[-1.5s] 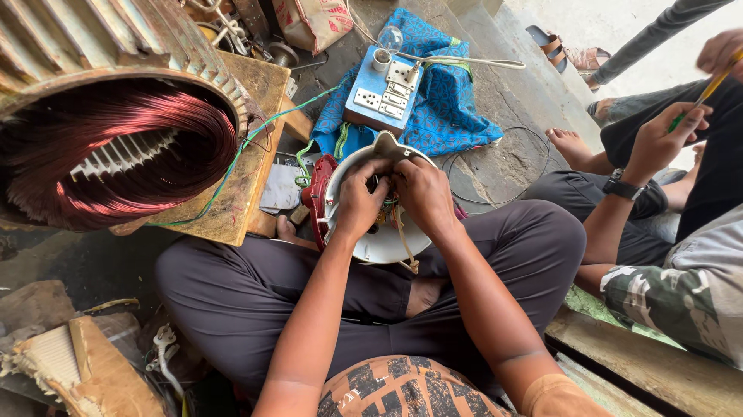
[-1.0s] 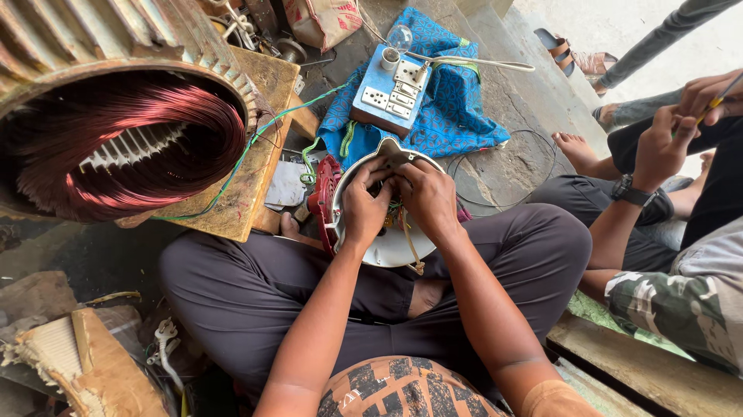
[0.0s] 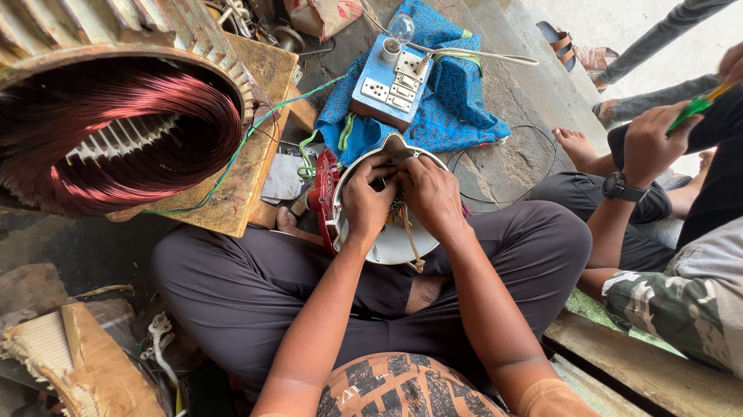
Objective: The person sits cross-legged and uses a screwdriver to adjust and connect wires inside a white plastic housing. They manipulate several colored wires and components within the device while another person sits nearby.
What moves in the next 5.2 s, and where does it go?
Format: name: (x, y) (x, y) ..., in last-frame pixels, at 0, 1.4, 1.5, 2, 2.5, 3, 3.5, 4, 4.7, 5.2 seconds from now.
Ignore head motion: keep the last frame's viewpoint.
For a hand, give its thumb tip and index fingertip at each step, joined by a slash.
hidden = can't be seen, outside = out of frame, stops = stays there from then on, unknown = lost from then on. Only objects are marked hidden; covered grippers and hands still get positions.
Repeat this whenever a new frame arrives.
left hand: (397, 180)/(389, 157) (399, 195)/(385, 173) (400, 197)/(387, 169) (401, 196)/(395, 181) (401, 189)/(399, 178) (404, 189)/(403, 181) (403, 190)/(407, 175) (403, 193)/(408, 181) stops
right hand: (402, 174)/(403, 169) (406, 190)/(404, 182) (408, 192)/(405, 184) (414, 200)/(405, 186) (415, 200)/(409, 190) (414, 201)/(416, 192) stops

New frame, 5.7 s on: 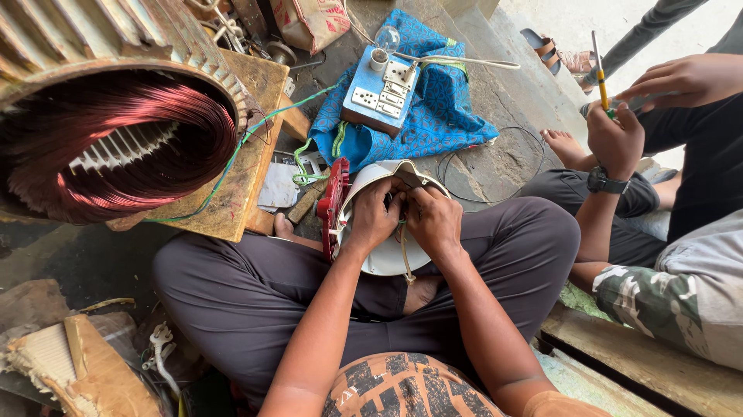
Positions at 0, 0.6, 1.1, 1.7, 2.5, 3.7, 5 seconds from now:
left hand: (401, 195)/(401, 183) (400, 191)/(398, 180) (397, 189)/(397, 176) (398, 181)/(402, 172) (398, 183)/(404, 177) (395, 181)/(397, 169) (393, 177)/(396, 167)

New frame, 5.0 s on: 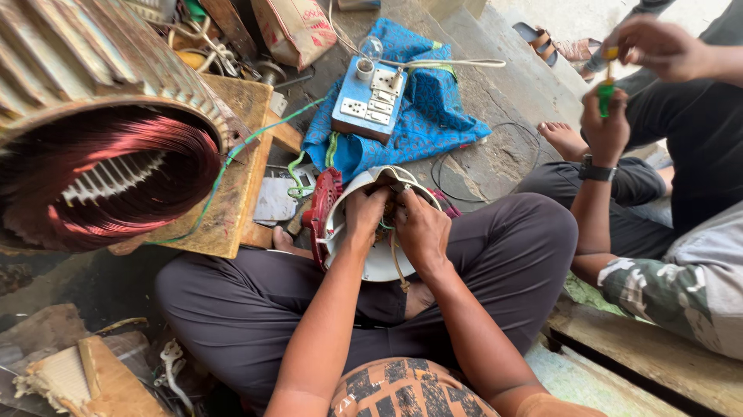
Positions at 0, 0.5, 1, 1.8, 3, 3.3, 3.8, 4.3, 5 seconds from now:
white and red plastic mixer housing: (378, 222) (370, 218) (380, 225) (389, 223) (391, 225) (390, 222) (383, 224) (370, 206) (375, 195)
left hand: (388, 188)/(391, 177) (374, 184)/(382, 176) (380, 193)/(390, 186) (384, 202)/(400, 196) (406, 227)/(392, 202) (410, 231)/(390, 204) (399, 221)/(384, 202) (371, 179)/(369, 167) (340, 188)/(335, 177)
right hand: (400, 207)/(403, 199) (393, 199)/(390, 194) (404, 207)/(408, 200) (417, 215)/(416, 212) (414, 219)/(413, 205) (416, 224)/(414, 205) (402, 216)/(402, 200) (429, 194)/(451, 174) (406, 154)/(404, 136)

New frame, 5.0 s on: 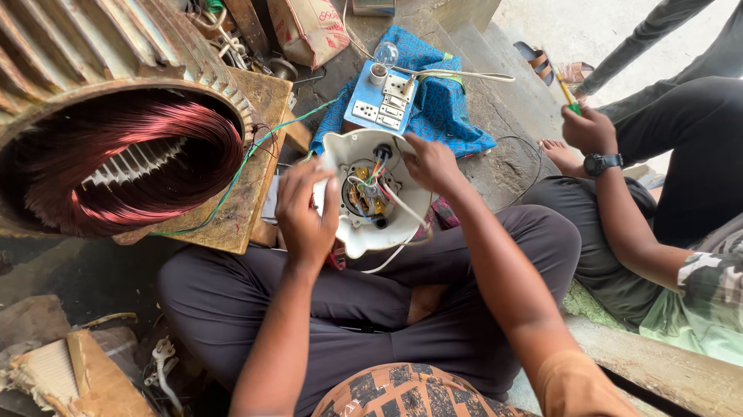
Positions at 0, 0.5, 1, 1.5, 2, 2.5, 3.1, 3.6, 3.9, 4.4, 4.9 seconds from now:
white and red plastic mixer housing: (370, 193) (364, 194) (371, 190) (355, 221) (363, 236) (365, 220) (363, 233) (363, 232) (362, 227) (363, 228) (366, 232)
left hand: (335, 183)/(330, 172) (328, 148)/(324, 133) (338, 224)/(306, 187) (337, 277)/(328, 253) (383, 237)/(372, 215) (373, 218)/(347, 201) (366, 215)/(356, 197) (365, 213)/(356, 195) (357, 204)/(358, 190) (349, 206)/(353, 192) (360, 215)/(355, 197)
right hand: (405, 155)/(403, 137) (432, 157)/(440, 159) (426, 184)/(427, 159) (394, 191)/(377, 171) (440, 138)/(443, 133) (423, 135)/(421, 130) (411, 173)/(411, 168) (368, 201)/(365, 194) (362, 194)/(360, 185) (355, 193)/(355, 188) (357, 197)/(358, 188)

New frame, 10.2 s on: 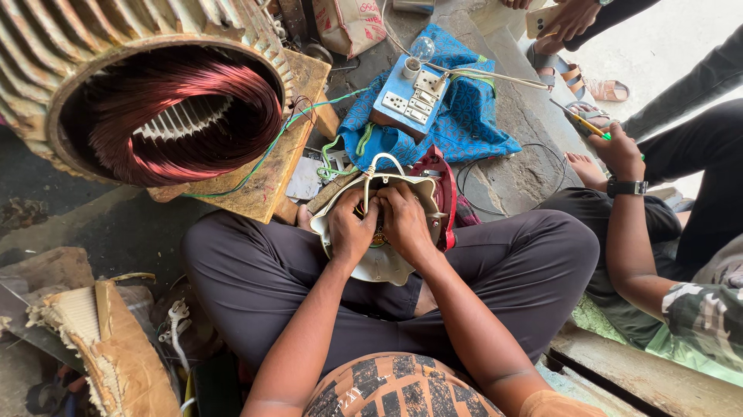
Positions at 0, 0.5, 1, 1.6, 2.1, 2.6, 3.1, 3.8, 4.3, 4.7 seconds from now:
right hand: (382, 200)/(380, 195) (386, 207)/(384, 199) (386, 205)/(384, 195) (381, 206)/(378, 199) (383, 208)/(380, 197) (387, 211)/(384, 194) (390, 209)/(384, 194) (392, 215)/(384, 200) (395, 204)/(396, 185) (387, 204)/(385, 191)

